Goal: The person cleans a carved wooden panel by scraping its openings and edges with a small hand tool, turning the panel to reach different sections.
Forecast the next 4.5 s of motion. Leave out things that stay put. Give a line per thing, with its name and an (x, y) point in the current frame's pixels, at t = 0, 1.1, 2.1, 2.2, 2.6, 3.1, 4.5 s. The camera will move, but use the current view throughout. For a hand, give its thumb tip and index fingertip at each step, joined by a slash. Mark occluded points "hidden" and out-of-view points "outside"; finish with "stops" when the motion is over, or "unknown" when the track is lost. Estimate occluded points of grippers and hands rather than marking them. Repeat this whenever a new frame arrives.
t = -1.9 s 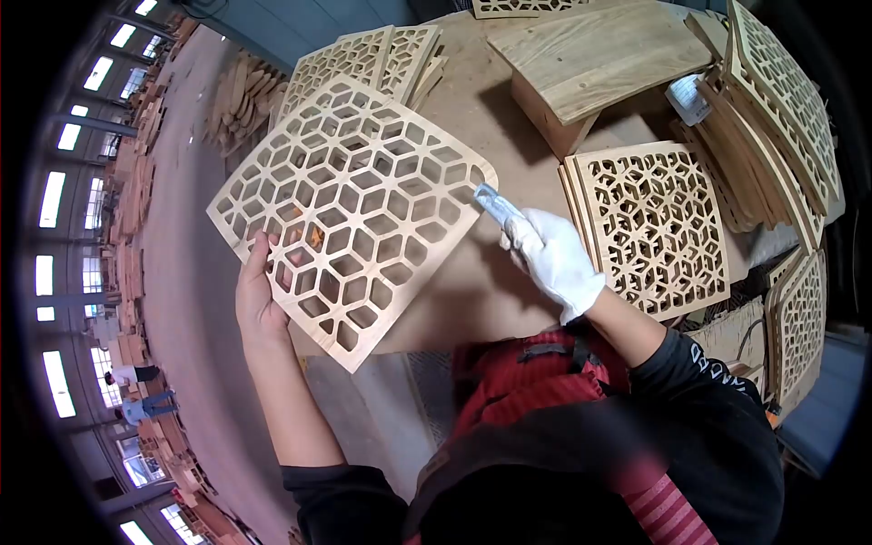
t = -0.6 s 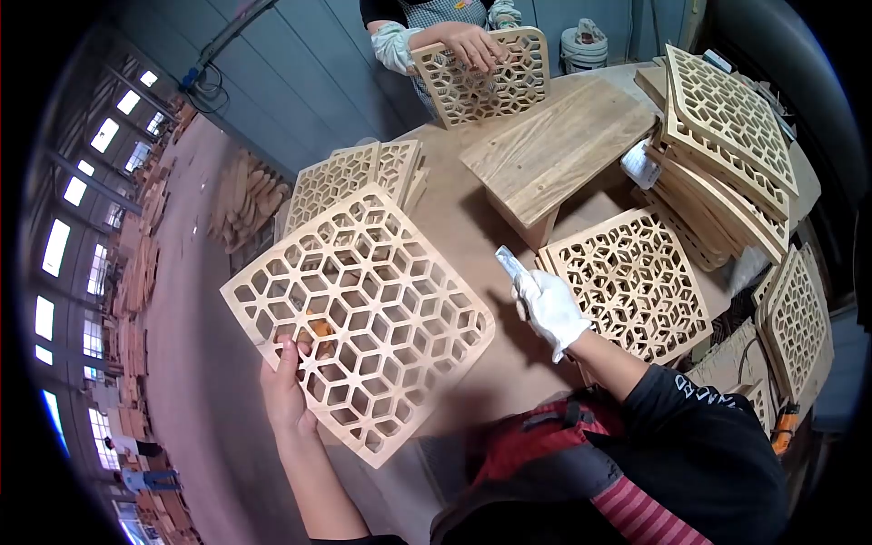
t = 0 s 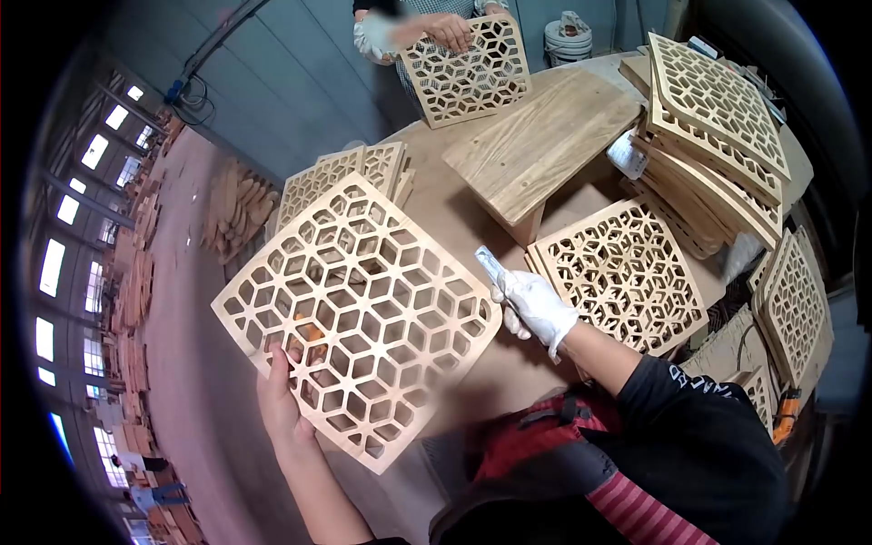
carved wooden lattice panel: (357, 319) (388, 350) (401, 322) (404, 322) (398, 318) (400, 316) (388, 330)
small scraping tool with blue-white wrapped handle: (497, 274) (492, 310) (486, 298) (484, 298) (460, 293) (460, 291) (482, 310)
left hand: (271, 345)/(285, 341) (356, 353)/(349, 341) (382, 309)/(365, 292) (379, 304)/(366, 284) (375, 307)/(359, 286) (381, 308)/(363, 290) (358, 366)/(340, 343)
right hand: (498, 270)/(500, 299) (499, 311)/(483, 309) (479, 299)/(490, 303) (489, 301)/(498, 305) (464, 297)/(476, 300) (459, 293)/(471, 300) (491, 309)/(487, 307)

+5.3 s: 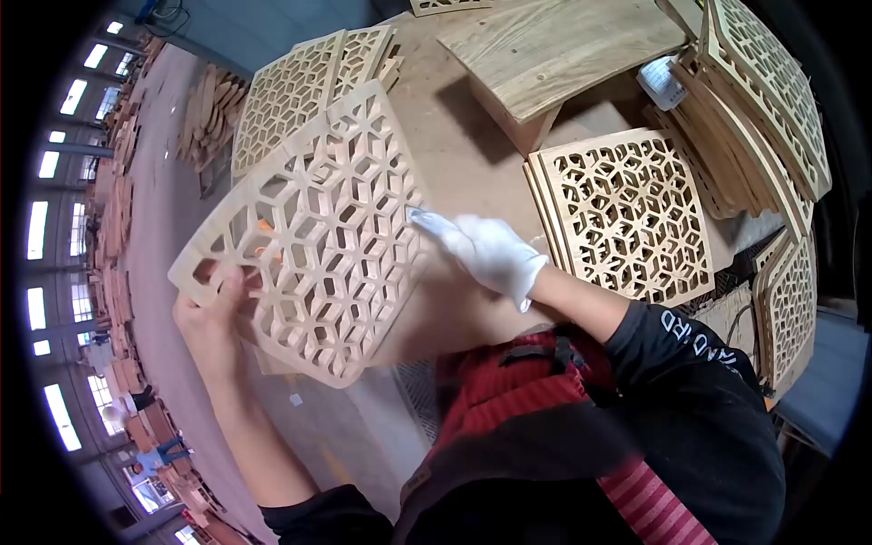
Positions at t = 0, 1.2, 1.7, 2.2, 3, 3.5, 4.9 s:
carved wooden lattice panel: (316, 234) (347, 248) (339, 234) (336, 237) (299, 269) (320, 223) (315, 199)
small scraping tool with blue-white wrapped handle: (441, 229) (413, 244) (413, 241) (450, 236) (378, 252) (374, 191) (370, 150)
left hand: (231, 267)/(226, 255) (314, 230)/(298, 180) (311, 222)/(293, 173) (315, 209)/(289, 166) (237, 302)/(218, 272) (272, 185)/(250, 167) (252, 169)/(235, 157)
right hand: (459, 244)/(424, 218) (403, 268)/(402, 260) (413, 246)/(433, 247) (457, 245)/(442, 238) (396, 275)/(414, 263) (393, 215)/(386, 194) (387, 169)/(406, 177)

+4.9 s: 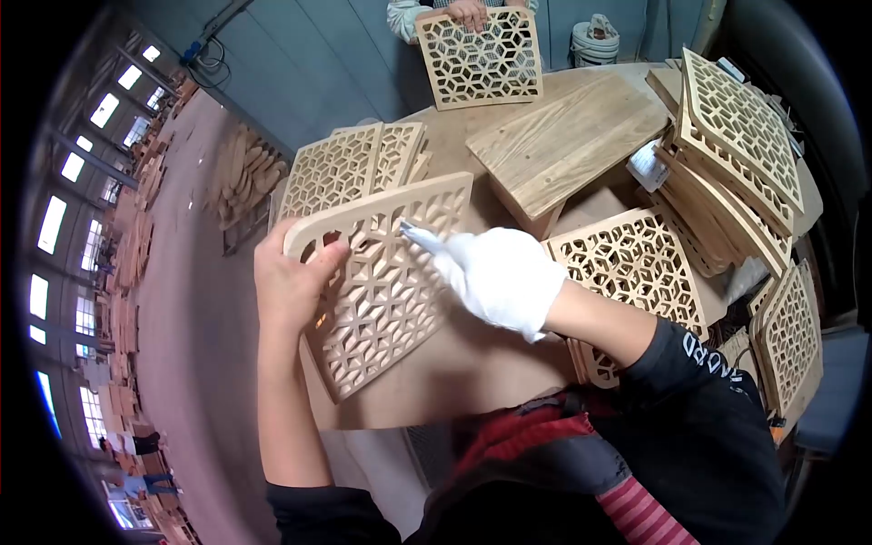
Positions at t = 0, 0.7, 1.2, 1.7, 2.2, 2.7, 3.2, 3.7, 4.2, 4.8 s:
carved wooden lattice panel: (387, 275) (367, 300) (386, 283) (381, 280) (380, 288) (374, 298) (380, 296) (371, 296) (389, 292) (399, 289)
small scraping tool with blue-white wrapped handle: (431, 244) (400, 232) (406, 240) (453, 303) (434, 274) (434, 277) (407, 266) (450, 310) (420, 292) (433, 303)
left hand: (339, 247)/(323, 234) (361, 250)/(340, 236) (353, 247)/(339, 237) (328, 266)/(311, 257) (323, 282)/(305, 273) (320, 290)/(305, 285) (339, 278)/(324, 273) (319, 282)/(304, 272) (342, 275)/(323, 264) (344, 272)/(324, 261)
right hand: (445, 259)/(454, 264) (424, 259)/(426, 248) (443, 274)/(441, 262) (485, 325)/(474, 308) (450, 290)/(463, 293) (446, 296)/(459, 299) (421, 296)/(426, 292) (460, 321)/(473, 322) (436, 309)/(434, 302) (447, 319)/(448, 315)

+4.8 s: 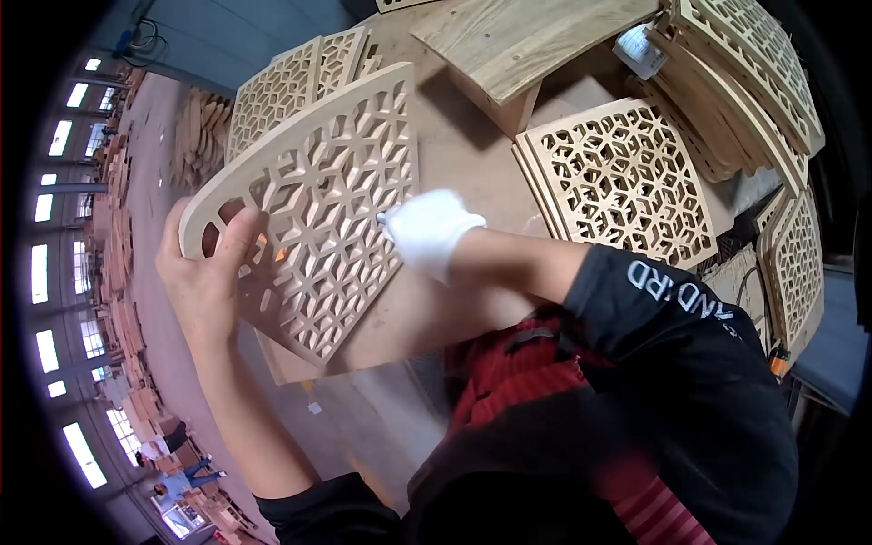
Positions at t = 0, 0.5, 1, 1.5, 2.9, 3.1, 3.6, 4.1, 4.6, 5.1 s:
carved wooden lattice panel: (324, 213) (344, 211) (350, 205) (399, 247) (316, 256) (302, 277) (273, 315) (272, 311) (282, 278) (296, 261)
small scraping tool with blue-white wrapped handle: (388, 221) (435, 245) (415, 233) (475, 285) (445, 252) (413, 276) (319, 324) (282, 290) (293, 263) (377, 289)
left hand: (248, 208)/(227, 201) (273, 187)/(250, 174) (266, 178)/(242, 163) (325, 236)/(296, 214) (216, 277)/(217, 263) (210, 296)/(219, 278) (213, 297)/(212, 275) (236, 295)/(220, 269) (242, 250)/(222, 229) (240, 235)/(224, 217)
right hand: (408, 238)/(409, 232) (473, 265)/(468, 259) (438, 253)/(429, 241) (491, 307)/(482, 288) (466, 272)/(430, 237) (433, 293)/(399, 260) (329, 348)/(354, 337) (295, 314)/(311, 303) (317, 289)/(332, 278) (400, 310)/(416, 303)

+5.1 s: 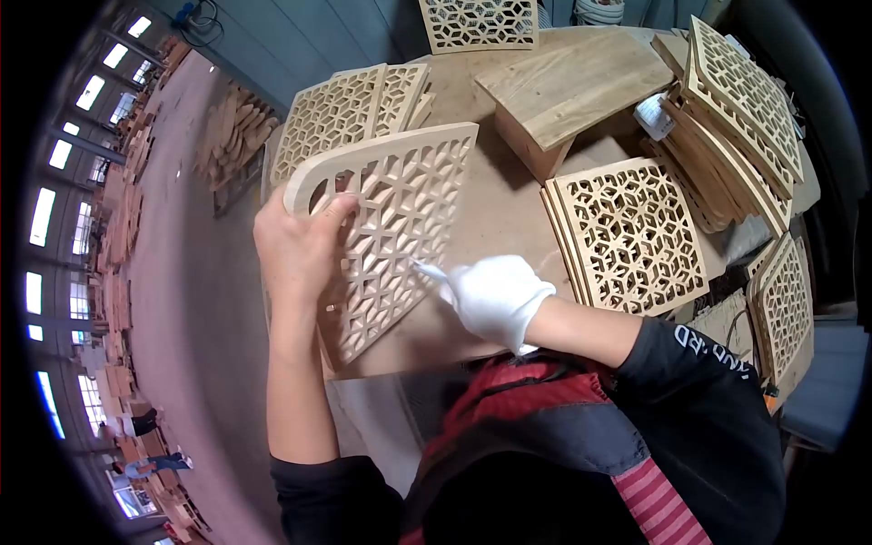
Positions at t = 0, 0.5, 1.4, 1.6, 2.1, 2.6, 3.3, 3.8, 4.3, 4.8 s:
carved wooden lattice panel: (388, 232) (406, 230) (396, 225) (402, 225) (397, 224) (412, 217) (430, 217) (425, 220) (407, 213) (371, 239)
small scraping tool with blue-white wrapped handle: (437, 277) (406, 254) (438, 278) (417, 267) (454, 298) (426, 282) (433, 293) (473, 305) (504, 119) (369, 241)
left hand: (348, 198)/(329, 182) (377, 201)/(356, 181) (357, 184)/(336, 175) (367, 184)/(345, 171) (357, 180)/(337, 167) (384, 164)/(365, 145) (401, 165)/(382, 149) (399, 177)/(373, 158) (317, 181)/(329, 198) (279, 226)/(297, 241)
right hand: (456, 295)/(467, 294) (415, 272)/(422, 273) (458, 298)/(463, 298) (426, 281)/(425, 278) (478, 319)/(455, 300) (440, 297)/(438, 298) (440, 304)/(434, 300) (490, 317)/(473, 295) (507, 147)/(503, 158) (382, 257)/(404, 261)

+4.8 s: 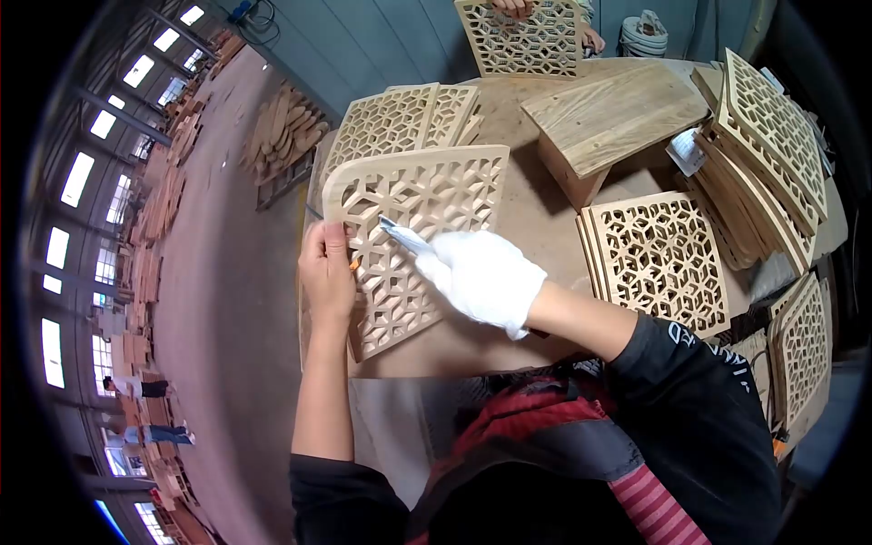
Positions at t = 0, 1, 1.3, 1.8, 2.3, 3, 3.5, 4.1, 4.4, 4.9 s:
carved wooden lattice panel: (414, 243) (435, 298) (442, 302) (434, 300) (408, 251) (429, 255) (399, 245) (406, 273) (402, 277) (410, 267)
small scraping tool with blue-white wrapped handle: (413, 243) (535, 217) (539, 218) (541, 224) (530, 248) (525, 249) (552, 262) (470, 268) (468, 273) (467, 254)
left hand: (332, 219)/(346, 236) (322, 277)/(352, 275) (330, 278)/(358, 273) (320, 275)/(347, 268) (279, 285)/(308, 286) (316, 330)/(321, 283) (302, 307)/(314, 285) (324, 287)/(347, 296) (355, 279)/(346, 278) (364, 268)/(350, 257)
right hand: (424, 258)/(443, 265) (536, 234)/(528, 250) (543, 242)/(530, 253) (543, 244)/(526, 248) (531, 258)/(514, 230) (523, 247)/(509, 251) (549, 266)/(540, 272) (483, 279)/(483, 281) (483, 280)/(488, 282) (479, 261)/(484, 262)

